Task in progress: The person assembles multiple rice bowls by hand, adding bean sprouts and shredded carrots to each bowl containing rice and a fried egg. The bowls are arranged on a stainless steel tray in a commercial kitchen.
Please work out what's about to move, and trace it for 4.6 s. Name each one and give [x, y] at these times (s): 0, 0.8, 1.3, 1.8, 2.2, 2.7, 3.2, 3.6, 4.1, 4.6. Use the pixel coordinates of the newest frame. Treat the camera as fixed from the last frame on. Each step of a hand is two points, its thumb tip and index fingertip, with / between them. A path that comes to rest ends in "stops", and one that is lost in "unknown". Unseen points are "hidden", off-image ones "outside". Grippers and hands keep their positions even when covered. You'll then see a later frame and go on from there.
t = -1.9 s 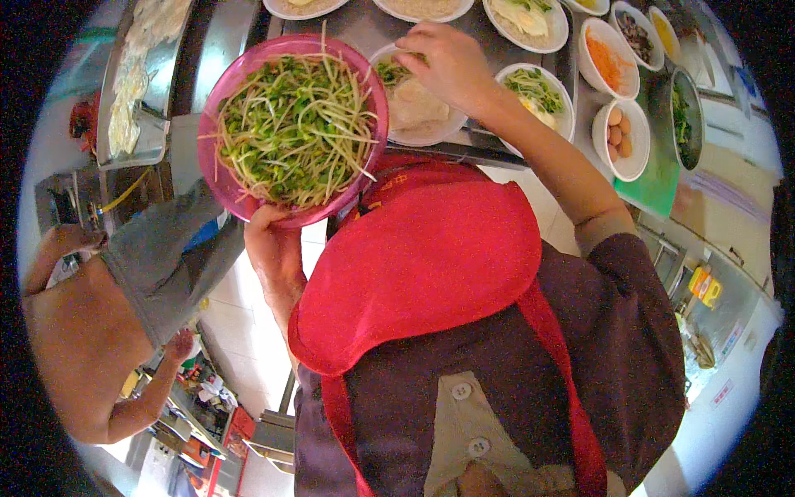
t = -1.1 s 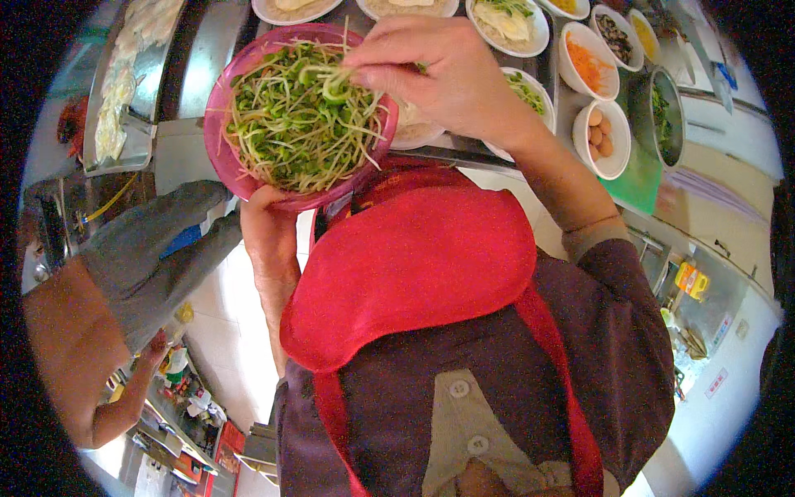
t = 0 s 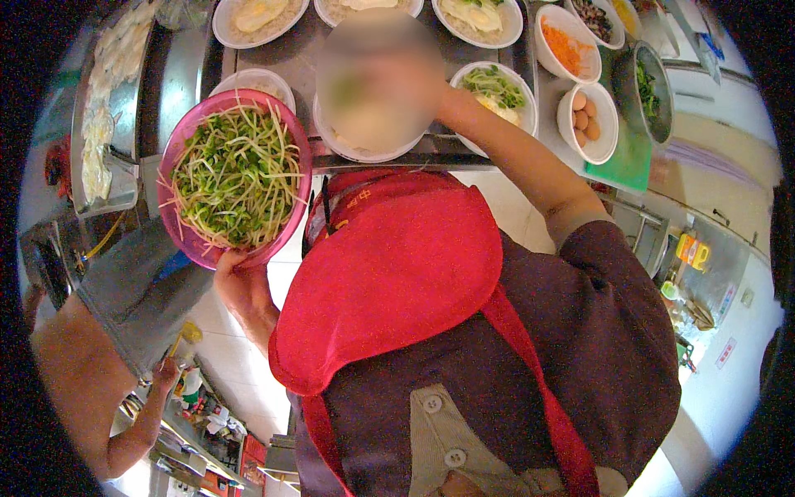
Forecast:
pink bowl of bean sprouts: [236, 178] [245, 161] [249, 148] [256, 146] [254, 144] [266, 143] [260, 160] [263, 167] [259, 168] [256, 166]
small bunch of bean sprouts: [352, 89] [392, 89] stops
handful of bean sprouts: hidden hidden [285, 96] [266, 90] [269, 49] outside outside [266, 14] [270, 13] [264, 22]
left hand: [242, 255]/[226, 222] [248, 235]/[238, 197] [247, 220]/[237, 187] [252, 218]/[243, 184] [253, 220]/[239, 180] [262, 217]/[243, 179] [262, 235]/[240, 202] [266, 239]/[245, 210] stops
right hand: [371, 91]/[366, 78] [290, 166]/[260, 122] [273, 119]/[241, 105] [240, 128]/[219, 113] [234, 89]/[222, 67] outside outside [264, 5]/outside outside [273, 1]/outside

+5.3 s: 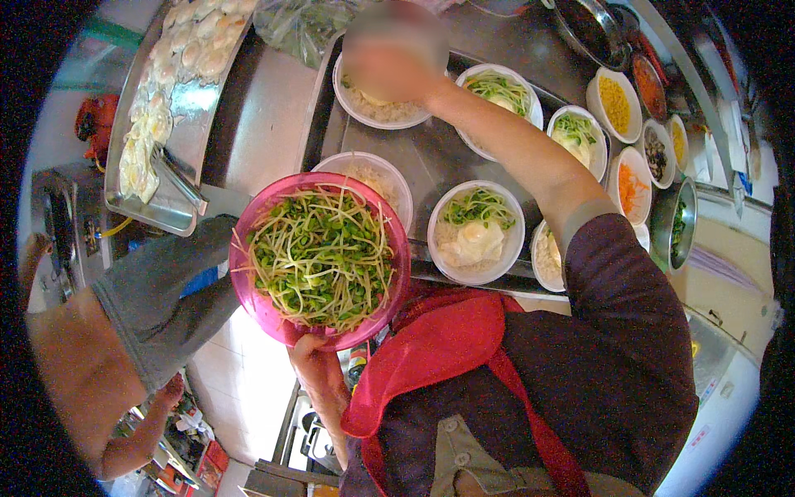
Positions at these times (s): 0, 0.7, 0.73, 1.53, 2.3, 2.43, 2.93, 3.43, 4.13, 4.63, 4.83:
pink bowl of bean sprouts: [320, 260] [314, 258] [315, 256] [318, 256] [326, 242] [328, 241] [335, 235] [333, 236] [319, 248] stops
pinch of bean sprouts: hidden hidden hidden hidden hidden hidden hidden [361, 136] [369, 42] [379, 40] hidden
left hand: [320, 341]/[294, 298] [315, 341]/[289, 298] [315, 340]/[289, 296] [317, 338]/[287, 295] [323, 327]/[297, 279] [326, 326]/[300, 279] [333, 318]/[307, 272] [333, 317]/[305, 271] [325, 334]/[293, 289] [327, 331]/[299, 287] [325, 335]/[300, 291]
right hand: [361, 71]/[354, 68] [408, 46]/[407, 43] [407, 44]/[405, 42] [358, 75]/[358, 71] [370, 168]/[369, 151] [378, 167]/[379, 155] [383, 206]/[370, 181] [362, 113]/[361, 110] [370, 41]/[371, 35] [375, 34]/[366, 23] [367, 37]/[345, 35]

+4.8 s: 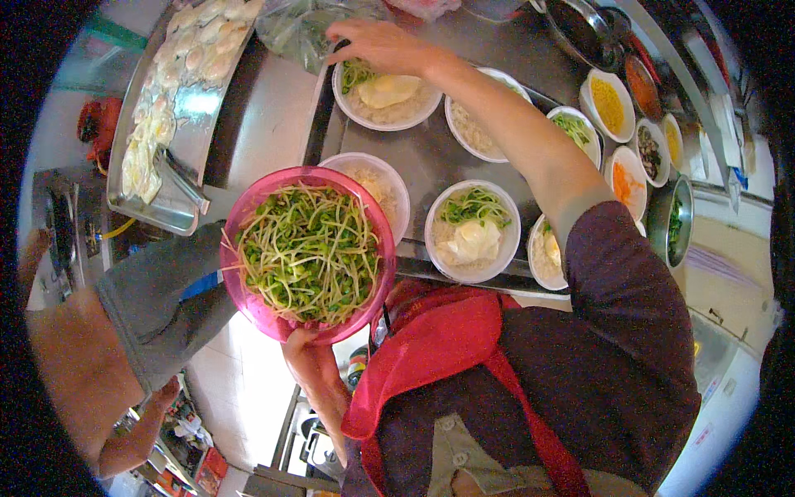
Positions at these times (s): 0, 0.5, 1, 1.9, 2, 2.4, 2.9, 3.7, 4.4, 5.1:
pink bowl of bean sprouts: [308, 255] [307, 254] [305, 256] [299, 261] [304, 257] [331, 254] [415, 301] [428, 309] [375, 321] [339, 316]
handful of bean sprouts: hidden hidden hidden hidden hidden hidden [391, 319] [460, 329] [424, 176] [342, 168]
left hand: [313, 335]/[290, 295] [310, 336]/[284, 293] [310, 336]/[282, 295] [296, 341]/[271, 304] [297, 339]/[275, 307] [326, 333]/[300, 281] [409, 362]/[393, 325] [424, 363]/[408, 331] [387, 380]/[365, 351] [359, 377]/[343, 352]
right hand: [354, 55]/[333, 53] [374, 56]/[371, 50] [360, 76]/[358, 63] [406, 65]/[392, 63] [406, 66]/[400, 60] [345, 265]/[322, 230] [407, 332]/[385, 304] [459, 361]/[431, 345] [423, 194]/[410, 172] [357, 165]/[340, 156]

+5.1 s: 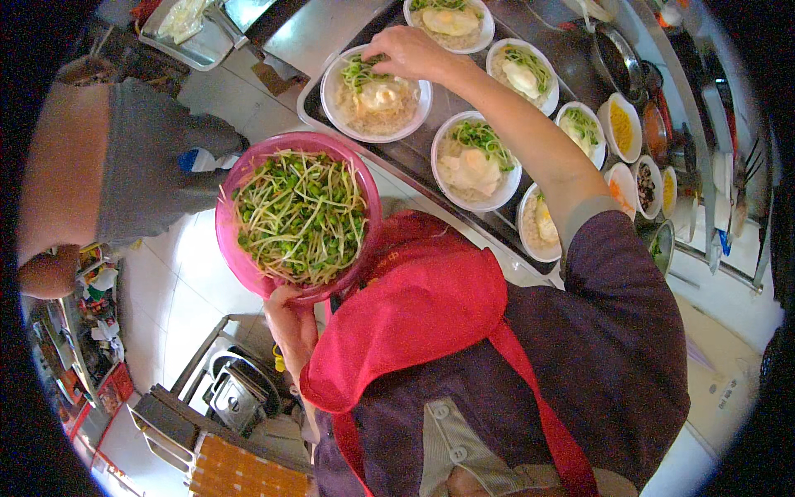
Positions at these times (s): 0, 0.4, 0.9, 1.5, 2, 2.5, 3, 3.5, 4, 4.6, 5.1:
pink bowl of bean sprouts: [298, 217] [297, 213] [297, 211] [315, 186] [330, 179] [318, 187] [298, 205] [298, 203] [298, 200] [292, 195] [289, 192]
pinch of bean sprouts: hidden hidden hidden hidden [362, 146] [409, 28] [384, 60] [389, 60] hidden hidden hidden
left hand: [296, 293]/[288, 262] [293, 290]/[284, 258] [292, 286]/[283, 253] [300, 267]/[288, 224] [313, 256]/[300, 211] [304, 263]/[296, 225] [292, 276]/[281, 242] [291, 273]/[284, 242] [285, 270]/[278, 236] [277, 269]/[267, 230] [269, 267]/[261, 224]
right hand: [378, 70]/[365, 57] [375, 73]/[366, 57] [369, 63]/[365, 51] [352, 176]/[338, 144] [373, 156]/[354, 135] [415, 42]/[400, 34] [397, 61]/[397, 52] [412, 63]/[405, 53] [384, 71]/[370, 58] [421, 73]/[418, 69] [380, 99]/[385, 96]

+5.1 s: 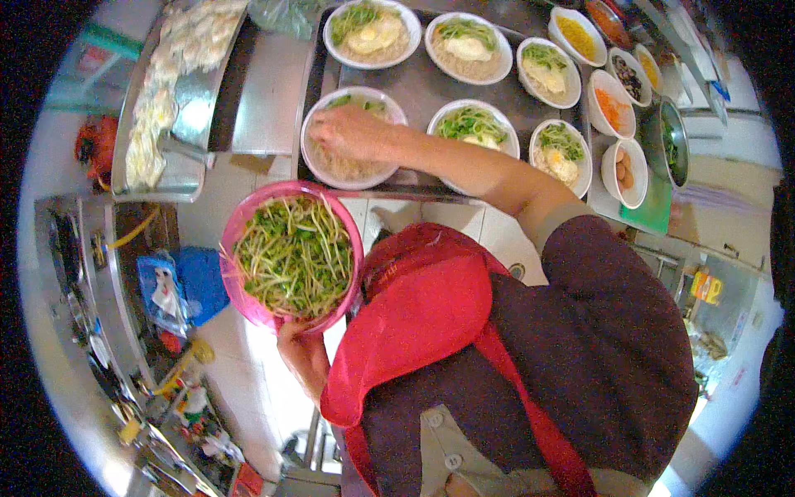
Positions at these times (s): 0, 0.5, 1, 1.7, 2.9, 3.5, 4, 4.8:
pink bowl of bean sprouts: [292, 256] [288, 253] [290, 250] [283, 260] [305, 253] [320, 273] [504, 343] [513, 332]
left hand: [302, 324]/[283, 292] [294, 324]/[275, 289] [290, 321]/[272, 282] [297, 328]/[279, 298] [266, 329]/[271, 276] [260, 274]/[280, 227] [452, 316]/[482, 268] [531, 347]/[572, 328]
right hand: [323, 142]/[325, 137] [368, 121]/[371, 118] [386, 120]/[387, 117] [379, 19]/[365, 11] [666, 263]/[658, 261] [348, 362]/[365, 325] [478, 374]/[478, 369] [504, 375]/[516, 360]

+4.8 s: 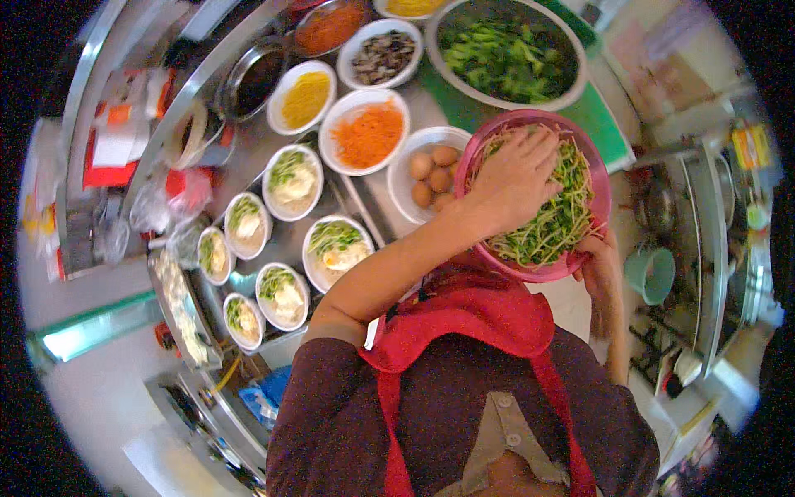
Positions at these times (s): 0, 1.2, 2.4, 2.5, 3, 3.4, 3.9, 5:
pink bowl of bean sprouts: [533, 195] [673, 163] [647, 142] [643, 143] [639, 157] [633, 164] stops
white bowl of shredded carrots: [364, 132] [364, 132] [364, 132] [364, 132] [364, 132] [364, 132] [364, 132] [397, 223]
left hand: [556, 191]/[557, 150] [475, 152]/[467, 134] [425, 20]/[412, 20] [427, 23]/[414, 24] [434, 28]/[428, 24] [426, 102]/[421, 91] [455, 252]/[445, 243] [334, 283]/[350, 251]
right hand: [581, 239]/[577, 223] [678, 227]/[678, 231] [662, 194]/[658, 188] [659, 195]/[655, 190] [654, 203]/[649, 200] [650, 222]/[642, 222] [578, 174]/[574, 189] [431, 177]/[423, 174]

